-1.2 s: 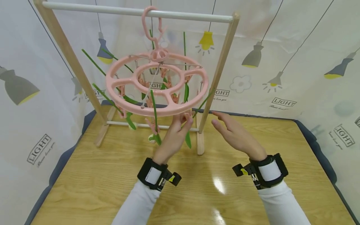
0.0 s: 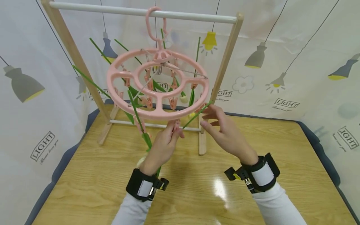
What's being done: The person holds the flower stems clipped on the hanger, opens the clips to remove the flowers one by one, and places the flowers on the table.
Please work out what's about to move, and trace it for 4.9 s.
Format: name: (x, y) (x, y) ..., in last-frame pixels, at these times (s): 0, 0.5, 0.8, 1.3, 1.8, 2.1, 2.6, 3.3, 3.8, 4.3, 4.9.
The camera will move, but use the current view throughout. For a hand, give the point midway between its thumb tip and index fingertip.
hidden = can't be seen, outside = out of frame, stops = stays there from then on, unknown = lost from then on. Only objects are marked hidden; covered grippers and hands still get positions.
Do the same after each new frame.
white tulip with two leaves: (182, 129) (181, 128) (180, 129) (182, 128) (182, 129) (181, 130) (178, 137) (215, 131) (240, 125) (254, 121) (262, 127)
left hand: (182, 123) (182, 125) (182, 124) (183, 123) (181, 124) (181, 125) (180, 124) (175, 125) (168, 126) (163, 126) (164, 125)
right hand: (202, 113) (205, 108) (208, 106) (204, 109) (199, 111) (198, 109) (196, 110) (231, 96) (251, 87) (263, 85) (265, 94)

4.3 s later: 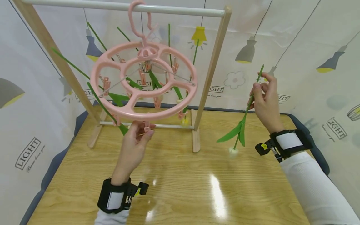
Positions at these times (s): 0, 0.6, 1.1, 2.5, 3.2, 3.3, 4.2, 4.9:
white tulip with two leaves: (245, 117) (254, 123) (247, 137) (240, 155) (241, 158) (241, 157) (235, 133) (235, 133)
left hand: (154, 126) (154, 125) (151, 126) (151, 125) (149, 124) (149, 124) (143, 123) (142, 123)
right hand: (253, 80) (256, 89) (245, 103) (234, 128) (233, 133) (233, 133) (214, 129) (190, 98)

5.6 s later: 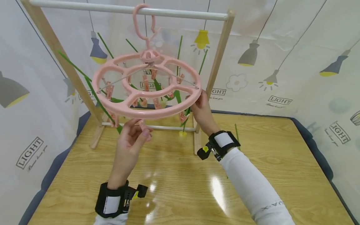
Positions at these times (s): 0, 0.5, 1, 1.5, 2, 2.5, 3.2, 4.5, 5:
pink round clip hanger: (146, 83) (143, 82) (145, 83) (147, 84) (145, 83) (140, 81) (141, 80) (139, 80) (138, 79)
pale yellow tulip: (188, 111) (188, 111) (196, 107) (199, 108) (197, 112) (184, 122) (178, 127) (169, 129) (169, 130)
left hand: (148, 123) (154, 133) (152, 135) (158, 128) (167, 131) (173, 134) (170, 131) (163, 125) (162, 126)
right hand: (190, 94) (189, 99) (192, 101) (193, 102) (187, 110) (174, 121) (165, 122) (179, 115) (190, 108)

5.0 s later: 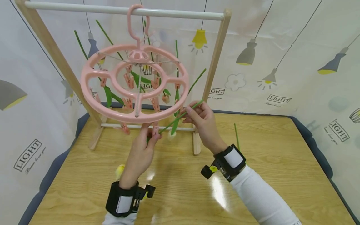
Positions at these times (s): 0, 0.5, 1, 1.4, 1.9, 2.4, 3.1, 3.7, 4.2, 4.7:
pale yellow tulip: (162, 131) (163, 130) (162, 132) (161, 134) (159, 134) (160, 140) (179, 135) (198, 131) (219, 125) (237, 123)
left hand: (160, 126) (164, 127) (162, 127) (159, 127) (157, 128) (156, 128) (152, 125) stops
right hand: (188, 108) (190, 106) (188, 107) (186, 107) (183, 109) (184, 108) (200, 99) (219, 89) (235, 78) (244, 77)

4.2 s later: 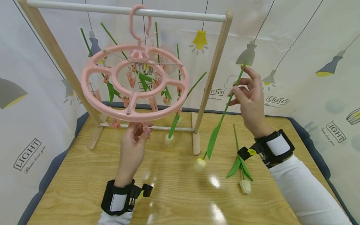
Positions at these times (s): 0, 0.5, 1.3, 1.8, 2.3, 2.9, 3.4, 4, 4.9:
pale yellow tulip: (219, 125) (237, 123) (263, 130) (264, 141) (259, 151) (252, 154) (250, 155) (245, 156) (247, 157)
right hand: (235, 78) (244, 78) (263, 88) (256, 101) (249, 114) (244, 120) (239, 127) (237, 132) (238, 132)

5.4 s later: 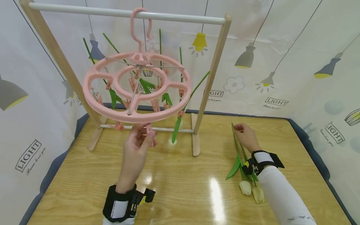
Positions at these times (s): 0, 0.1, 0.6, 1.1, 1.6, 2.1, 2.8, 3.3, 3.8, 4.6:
white tulip with long stem: (180, 116) (180, 116) (180, 116) (180, 114) (181, 118) (177, 121) (171, 127) (169, 127) stops
left hand: (155, 127) (155, 127) (149, 125) (151, 125) (155, 126) (161, 135) (164, 129) stops
right hand: (231, 128) (224, 128) (195, 122) (183, 108) (184, 111) (177, 117) (165, 123) (163, 124) (163, 124) (183, 112)

